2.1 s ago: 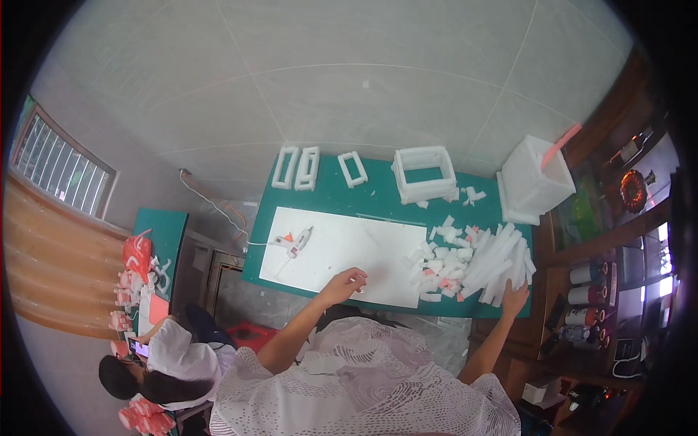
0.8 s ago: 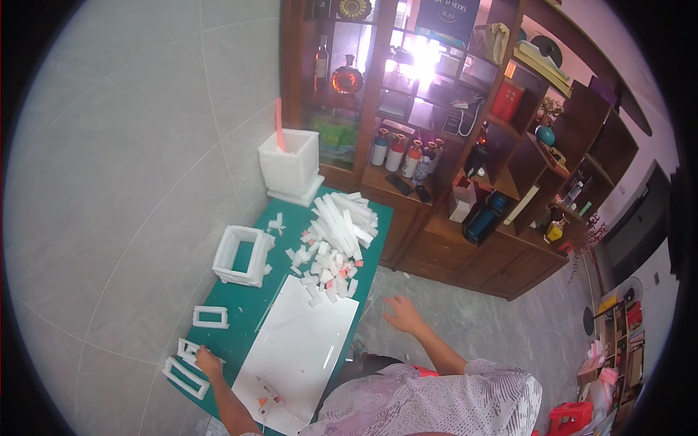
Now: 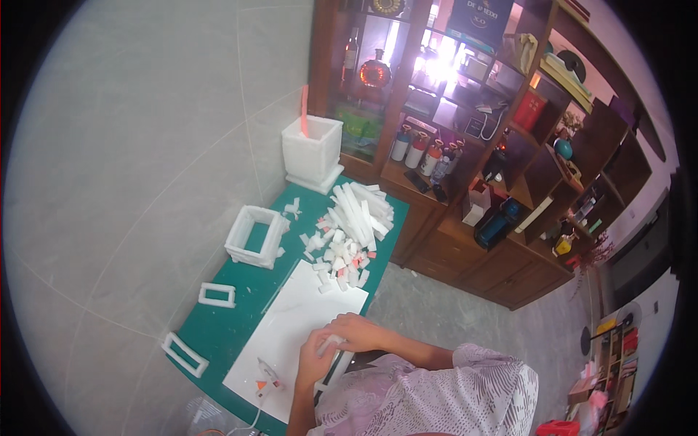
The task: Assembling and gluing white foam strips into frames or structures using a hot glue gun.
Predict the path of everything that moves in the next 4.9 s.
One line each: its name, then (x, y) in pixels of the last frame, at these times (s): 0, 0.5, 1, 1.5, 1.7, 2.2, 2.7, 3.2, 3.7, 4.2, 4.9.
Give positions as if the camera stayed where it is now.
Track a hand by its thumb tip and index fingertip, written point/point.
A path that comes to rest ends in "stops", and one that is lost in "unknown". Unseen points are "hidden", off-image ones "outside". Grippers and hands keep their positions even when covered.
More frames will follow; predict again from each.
white foam frame: (332, 358) (333, 364) (331, 354) (329, 334) (332, 309) (351, 287) (358, 256) (354, 254) (314, 284) (353, 259) (356, 259)
white foam strip: hidden hidden hidden hidden hidden hidden hidden hidden (392, 184) (383, 275) (377, 298)
left hand: (332, 345)/(329, 334) (338, 347)/(335, 336) (325, 347)/(320, 338) (295, 323)/(290, 321) (296, 318)/(283, 307) (360, 298)/(349, 294) (361, 279)/(351, 277) (357, 272)/(349, 270) (315, 295)/(318, 292) (350, 274)/(348, 271) (361, 278)/(355, 273)
right hand: (337, 348)/(320, 333) (342, 345)/(331, 336) (340, 325)/(338, 318) (333, 314)/(327, 307) (330, 295)/(326, 289) (347, 276)/(348, 286) (351, 257)/(352, 272) (352, 244)/(349, 257) (377, 206)/(370, 213) (369, 259)/(355, 252) (376, 273)/(367, 273)

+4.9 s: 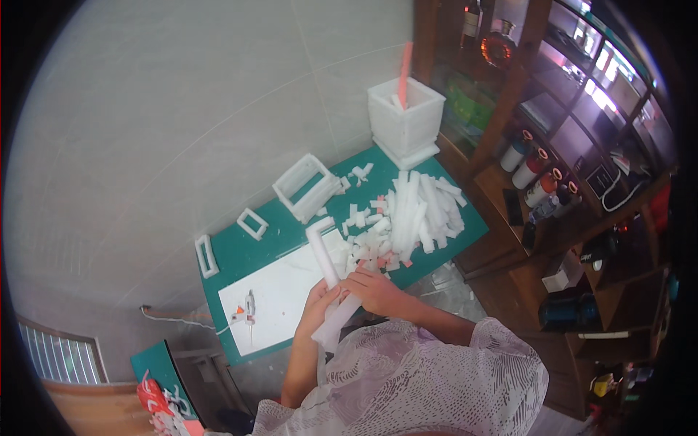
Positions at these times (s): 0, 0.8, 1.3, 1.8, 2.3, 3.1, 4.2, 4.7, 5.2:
white foam frame: (328, 272) (329, 275) (244, 284) (300, 276) (336, 293) (325, 300) (335, 325) (330, 332) (285, 337)
white foam strip: (337, 318) (340, 312) (395, 269) (387, 213) (338, 257) (347, 269) (340, 300) (355, 301) (503, 173)
left hand: (338, 289)/(344, 280) (337, 289)/(342, 282) (252, 284)/(255, 280) (309, 283)/(311, 280) (345, 303)/(348, 299) (313, 301)/(321, 295) (349, 297)/(349, 288) (348, 306)/(355, 296) (289, 310)/(293, 305)
right hand: (358, 295)/(346, 289) (361, 294)/(344, 290) (409, 276)/(400, 263) (384, 227)/(384, 221) (363, 252)/(343, 231) (375, 269)/(365, 258) (364, 290)/(349, 283) (373, 290)/(352, 290) (464, 193)/(455, 191)

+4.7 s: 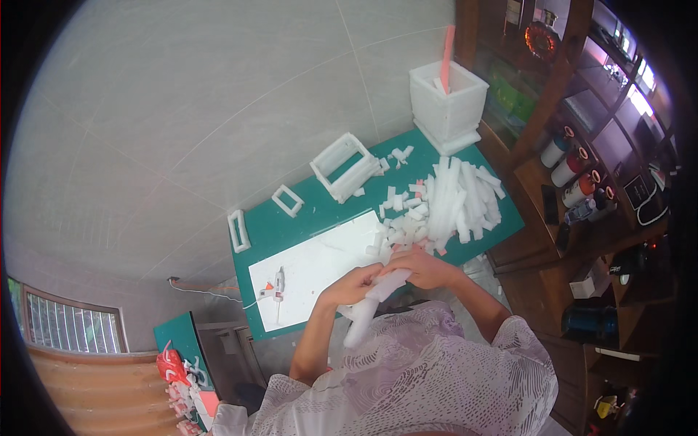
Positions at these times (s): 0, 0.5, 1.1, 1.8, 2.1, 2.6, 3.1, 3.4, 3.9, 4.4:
white foam frame: (359, 316) (312, 316) (327, 302) (353, 256) (362, 269) (361, 281) (349, 284) (357, 273) (371, 274) (388, 288)
white foam strip: (387, 286) (544, 168) (428, 183) (373, 247) (378, 260) (376, 268) (438, 204) hidden hidden hidden
left hand: (379, 291)/(387, 281) (319, 290)/(324, 285) (319, 277)/(317, 273) (355, 239)/(345, 234) (366, 253)/(354, 244) (370, 262)/(368, 253) (342, 246)/(344, 242) (327, 242)/(339, 243) (370, 256)/(369, 257) (383, 293)/(382, 276)
right hand: (406, 277)/(385, 275) (504, 184)/(495, 182) (432, 200)/(432, 189) (380, 272)/(386, 257) (384, 285)/(389, 270) (384, 292)/(383, 279) (447, 226)/(447, 207) (466, 203)/(477, 186) (375, 269)/(376, 249) (394, 292)/(391, 276)

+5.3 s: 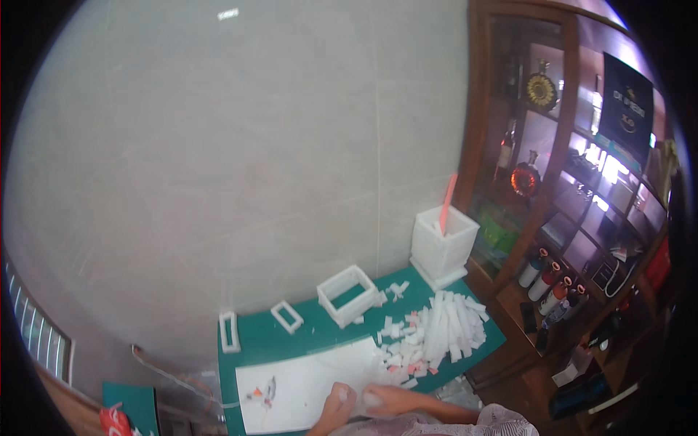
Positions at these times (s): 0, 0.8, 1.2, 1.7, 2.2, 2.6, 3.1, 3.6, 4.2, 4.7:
white foam frame: (360, 403) hidden hidden (325, 386) (308, 362) (287, 351) (296, 363) (322, 385) (339, 379) (450, 358)
white foam strip: hidden hidden hidden hidden (322, 365) (311, 366) (343, 370) (343, 380) (362, 377) (475, 360)
left hand: (355, 393)/(352, 391) (288, 340)/(286, 339) (268, 343)/(267, 342) (313, 405)/(312, 387) (300, 388)/(304, 386) (277, 382)/(287, 385) (278, 386)/(280, 386) (303, 413)/(300, 405) (308, 412)/(309, 407) (284, 396)/(284, 397)
right hand: (371, 408)/(368, 395) (295, 407)/(305, 388) (310, 405)/(323, 390) (318, 376)/(327, 370) (304, 392)/(311, 389) (292, 393)/(289, 397) (315, 392)/(312, 394) (310, 394)/(312, 401) (325, 393)/(327, 396) (428, 375)/(429, 378)

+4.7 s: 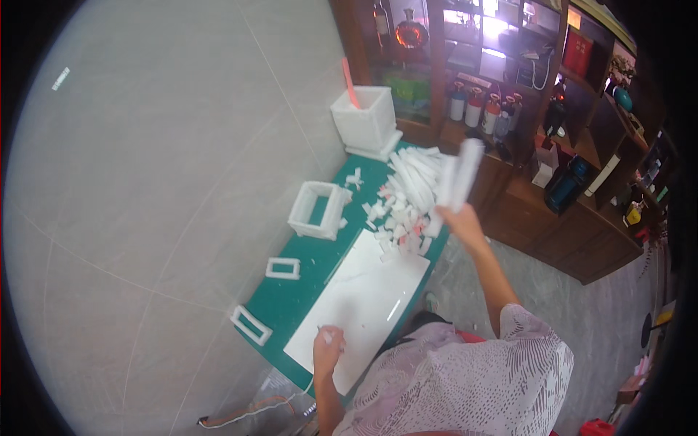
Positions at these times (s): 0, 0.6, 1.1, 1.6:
white foam frame: (446, 185) (393, 238) (418, 176) (415, 169)
white foam strip: (467, 174) (401, 225) (425, 165) (421, 162)
left hand: (341, 333)/(341, 334) (371, 327)/(371, 328) (398, 287)/(396, 289) (413, 273)/(411, 276)
right hand: (439, 211)/(441, 216) (405, 250)/(405, 249) (431, 182)/(437, 178) (427, 175)/(435, 171)

